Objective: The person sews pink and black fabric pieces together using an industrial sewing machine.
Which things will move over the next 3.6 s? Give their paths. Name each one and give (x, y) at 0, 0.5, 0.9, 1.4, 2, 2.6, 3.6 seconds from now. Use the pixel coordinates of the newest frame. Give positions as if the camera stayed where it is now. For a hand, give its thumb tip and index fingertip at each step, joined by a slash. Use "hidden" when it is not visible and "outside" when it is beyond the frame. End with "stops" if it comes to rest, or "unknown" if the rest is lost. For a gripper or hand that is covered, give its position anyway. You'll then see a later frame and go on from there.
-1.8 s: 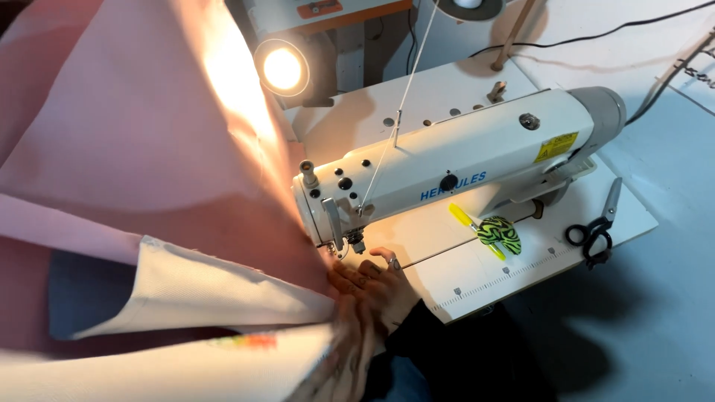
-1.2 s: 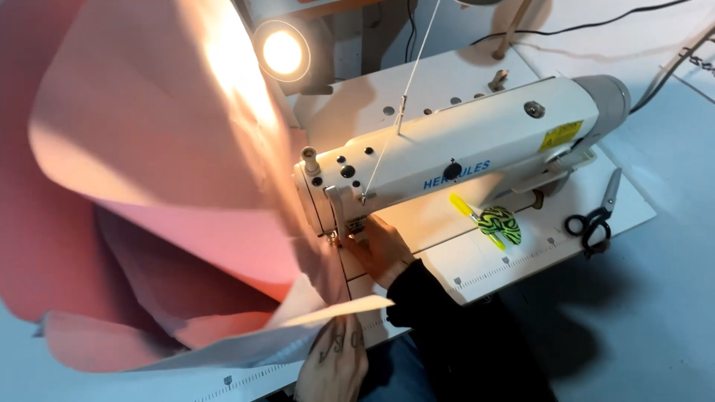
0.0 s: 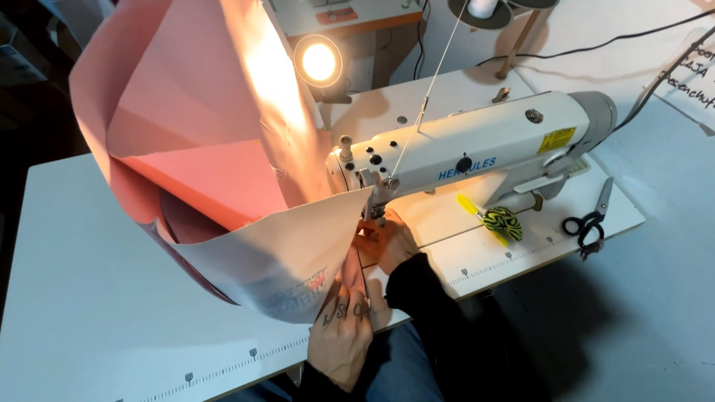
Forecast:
pink and white fabric piece: (223, 170) (230, 165) (231, 161) (216, 161) (214, 174) (230, 176) (208, 183)
left hand: (360, 325)/(353, 314) (362, 318)/(355, 309) (366, 321)/(359, 304) (356, 315)/(353, 299) (355, 317)/(351, 300) (359, 317)/(355, 301) (357, 309)/(355, 292)
right hand: (355, 236)/(361, 226) (357, 236)/(362, 226) (361, 234)/(370, 227) (349, 230)/(356, 230) (343, 230)/(360, 224) (457, 273)/(465, 254) (374, 315)/(369, 294)

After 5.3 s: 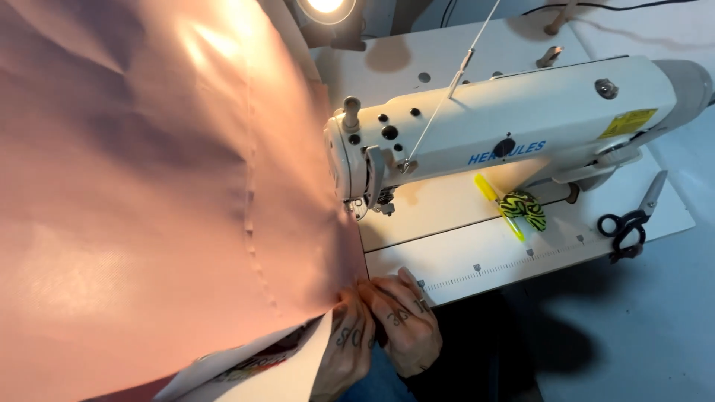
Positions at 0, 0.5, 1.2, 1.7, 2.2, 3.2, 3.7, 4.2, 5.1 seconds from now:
pink and white fabric piece: (168, 207) (163, 195) (159, 180) (152, 165) (150, 142) (153, 148) (156, 141) (149, 142) (146, 144)
right hand: (368, 309)/(364, 284) (370, 307)/(361, 280) (377, 300)/(365, 277) (382, 285)/(367, 264) (376, 269)/(359, 245) (376, 269)/(366, 247) (384, 262)/(372, 238) (376, 257)/(370, 236) (376, 268)/(372, 253)

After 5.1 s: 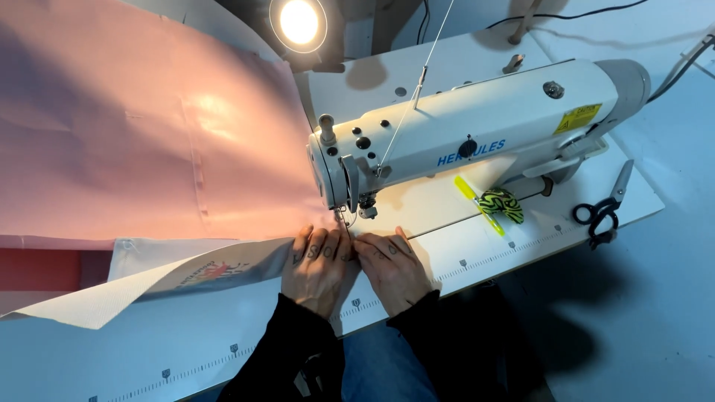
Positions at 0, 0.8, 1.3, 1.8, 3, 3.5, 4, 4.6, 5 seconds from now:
pink and white fabric piece: (145, 162) (144, 167) (151, 162) (163, 169) hidden (177, 183) (144, 188) (179, 170) (179, 172)
right hand: (363, 260)/(358, 246) (359, 262)/(352, 245) (363, 262)/(355, 244) (392, 240)/(392, 230) (258, 79)/(311, 108) (231, 123)/(284, 127) (383, 301)/(378, 266) (375, 267)/(367, 235) (371, 266)/(361, 233)

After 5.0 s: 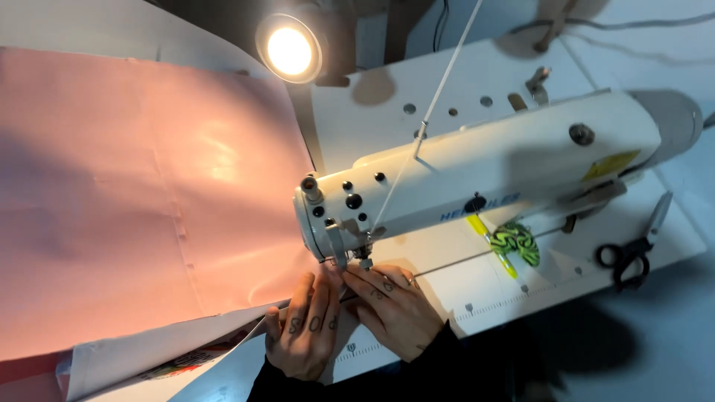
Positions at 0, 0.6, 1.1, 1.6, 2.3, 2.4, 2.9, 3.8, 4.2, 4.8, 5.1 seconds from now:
pink and white fabric piece: (140, 218) (129, 246) (136, 249) (146, 241) (154, 245) (153, 244) (153, 252) (146, 251) (145, 250) (139, 243) (141, 245)
left hand: (329, 297)/(330, 278) (326, 302)/(326, 283) (335, 307)/(333, 281) (337, 315)/(336, 289) (335, 317)/(331, 287) (335, 316)/(330, 288) (330, 313)/(324, 282) stops
right hand: (360, 311)/(349, 275) (358, 314)/(346, 281) (367, 303)/(364, 283) (354, 273)/(354, 256) (354, 274)/(355, 262) (352, 271)/(352, 261) (352, 274)/(350, 266) (355, 271)/(360, 273) (350, 272)/(348, 268) (360, 278)/(360, 273) (344, 296)/(340, 280)

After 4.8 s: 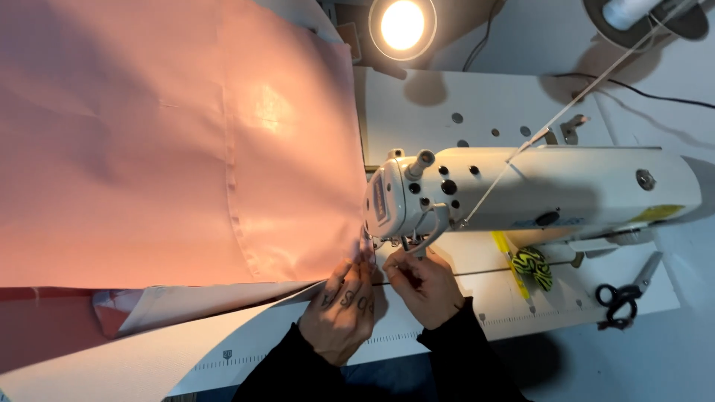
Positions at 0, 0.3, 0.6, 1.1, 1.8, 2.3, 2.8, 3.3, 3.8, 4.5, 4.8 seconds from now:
pink and white fabric piece: (181, 184) (187, 186) (235, 181) (260, 177) (198, 173) (186, 163) (180, 162) (185, 168) (195, 171) (196, 179) (194, 169)
left hand: (364, 300)/(365, 271) (366, 300)/(365, 280) (364, 297)/(371, 271) (364, 292)/(372, 269) (372, 295)/(371, 273) (365, 286)/(370, 268) (361, 293)/(365, 272) (365, 286)/(373, 267) stops
right hand: (390, 275)/(392, 270) (379, 288)/(381, 273) (413, 293)/(416, 283) (542, 285)/(549, 280) (385, 303)/(381, 264) (390, 300)/(385, 270) (392, 311)/(389, 282) (426, 297)/(434, 287) (426, 299)/(433, 289) stops

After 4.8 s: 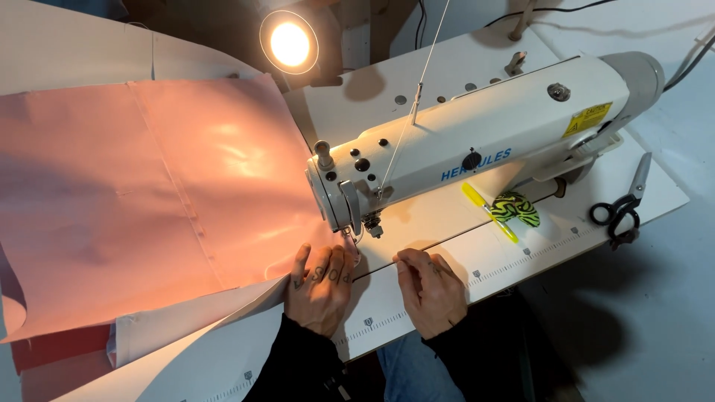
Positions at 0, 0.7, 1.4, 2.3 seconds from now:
pink and white fabric piece: (154, 218) (149, 210) (140, 194) (131, 168)
left hand: (343, 267)/(344, 255) (337, 256)/(342, 235) (337, 241)/(329, 232) (333, 234)/(326, 216)

